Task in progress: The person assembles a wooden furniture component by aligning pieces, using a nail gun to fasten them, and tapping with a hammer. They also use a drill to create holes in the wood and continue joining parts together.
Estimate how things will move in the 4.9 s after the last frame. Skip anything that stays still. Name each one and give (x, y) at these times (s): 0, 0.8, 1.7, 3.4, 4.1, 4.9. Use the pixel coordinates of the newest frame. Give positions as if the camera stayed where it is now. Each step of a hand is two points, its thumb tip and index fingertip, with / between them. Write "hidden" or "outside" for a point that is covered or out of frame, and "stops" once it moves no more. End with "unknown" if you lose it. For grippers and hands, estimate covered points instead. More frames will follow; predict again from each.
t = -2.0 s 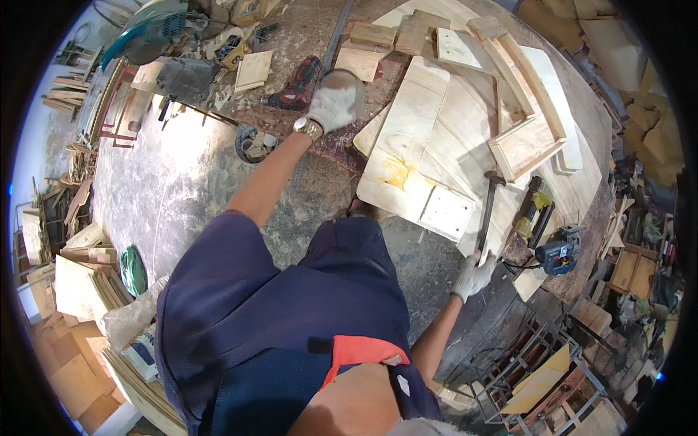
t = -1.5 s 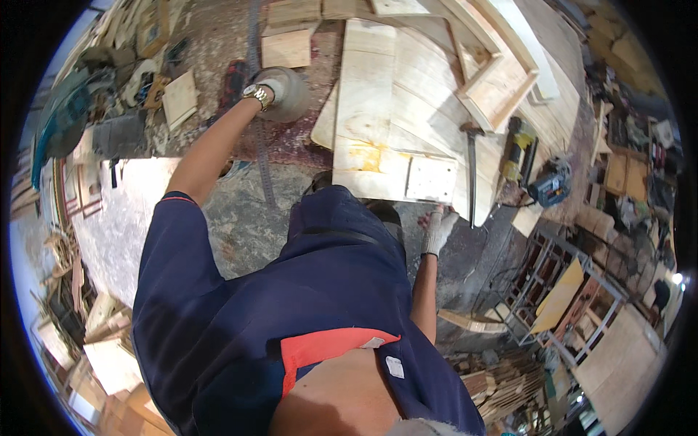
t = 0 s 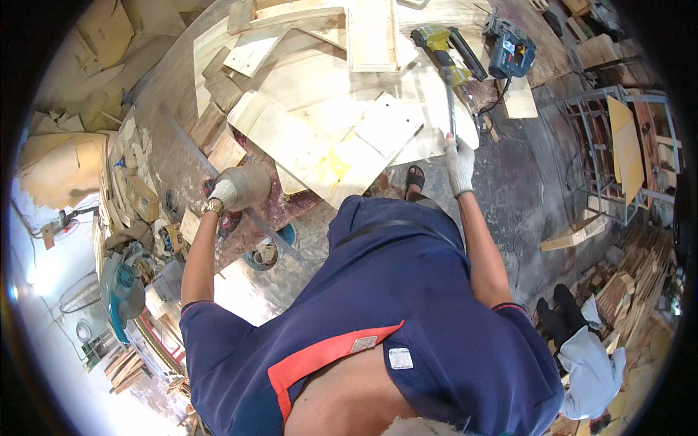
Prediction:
metal claw hammer: (450, 111) (445, 136) (441, 137) (440, 137) (439, 83) (421, 94)
left hand: (245, 199)/(253, 188) (250, 196)/(249, 190) (404, 126)/(401, 126) (384, 112)/(376, 110) (352, 113)/(334, 103) (354, 116)/(336, 105)
right hand: (446, 133)/(445, 146) (447, 151)/(446, 158) (445, 147)/(444, 161) (448, 155)/(448, 161) (445, 129)/(445, 124) (438, 133)/(440, 133)

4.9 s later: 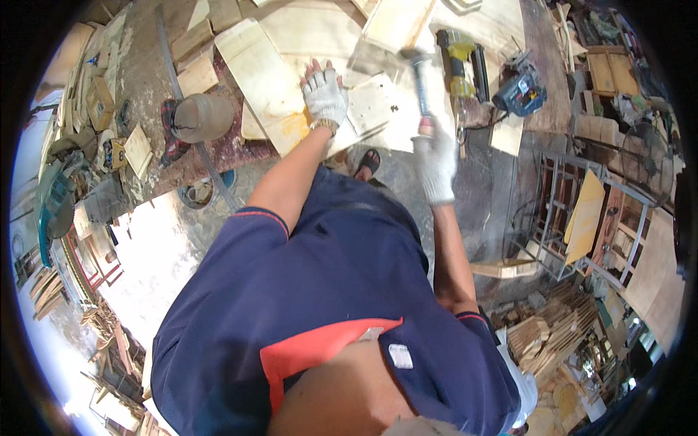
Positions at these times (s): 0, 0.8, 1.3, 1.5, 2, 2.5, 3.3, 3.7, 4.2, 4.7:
metal claw hammer: (421, 89) (416, 107) (409, 129) (438, 114) (428, 113) (425, 110) stops
left hand: (342, 82)/(329, 65) (341, 84)/(328, 67) (344, 77)/(327, 62) (267, 82)/(257, 75) (200, 117)/(197, 117) (192, 120)/(191, 119) (352, 88)/(349, 87) (374, 78)/(368, 77) (370, 80)/(367, 79) (374, 82)/(366, 71)
right hand: (422, 131)/(423, 132) (417, 144)/(417, 147) (409, 147)/(410, 149) (433, 124)/(424, 138) (425, 112)/(418, 132) (420, 112)/(412, 128) (416, 112)/(409, 125) stops

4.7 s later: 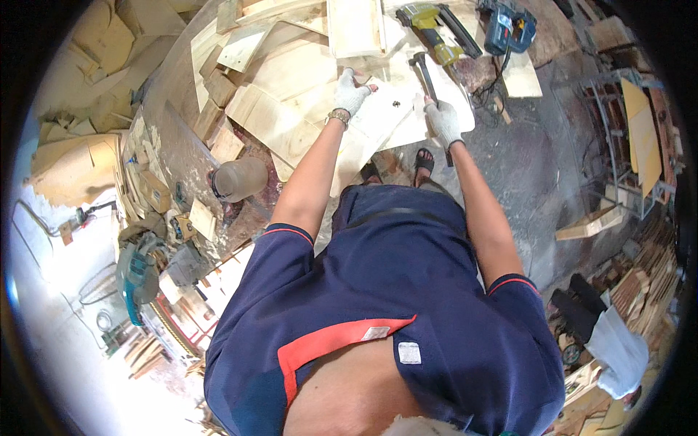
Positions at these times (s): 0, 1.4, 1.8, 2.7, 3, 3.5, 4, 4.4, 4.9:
metal claw hammer: (430, 87) (384, 99) (489, 45) (383, 82) (412, 107) (411, 120) (398, 73) (420, 83) (541, 16)
left hand: (375, 89)/(363, 82) (351, 90)/(332, 78) (349, 90)/(330, 78) (347, 91)/(329, 81) (345, 91)/(327, 81) (344, 89)/(326, 79) (347, 91)/(330, 81) (348, 93)/(332, 86) (323, 134)/(296, 138)
right hand: (425, 98)/(427, 111) (405, 110)/(414, 104) (419, 99)/(413, 88) (412, 110)/(422, 115) (421, 130)/(427, 132) (424, 138)/(434, 144) (418, 112)/(426, 110) (434, 112)/(440, 122) (545, 31)/(551, 38)

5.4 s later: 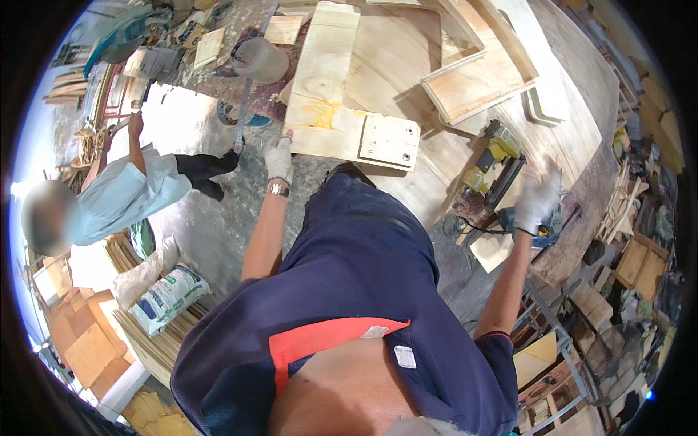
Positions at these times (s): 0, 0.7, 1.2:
metal claw hammer: (566, 234) (571, 210) (571, 210)
L-shaped plywood assembly with glued block: (327, 107) (453, 48) (508, 39)
left hand: (288, 131)/(291, 134) (289, 62)/(319, 65) (300, 23)/(318, 27)
right hand: (529, 173)/(546, 165) (471, 100)/(466, 100) (518, 98)/(528, 114)

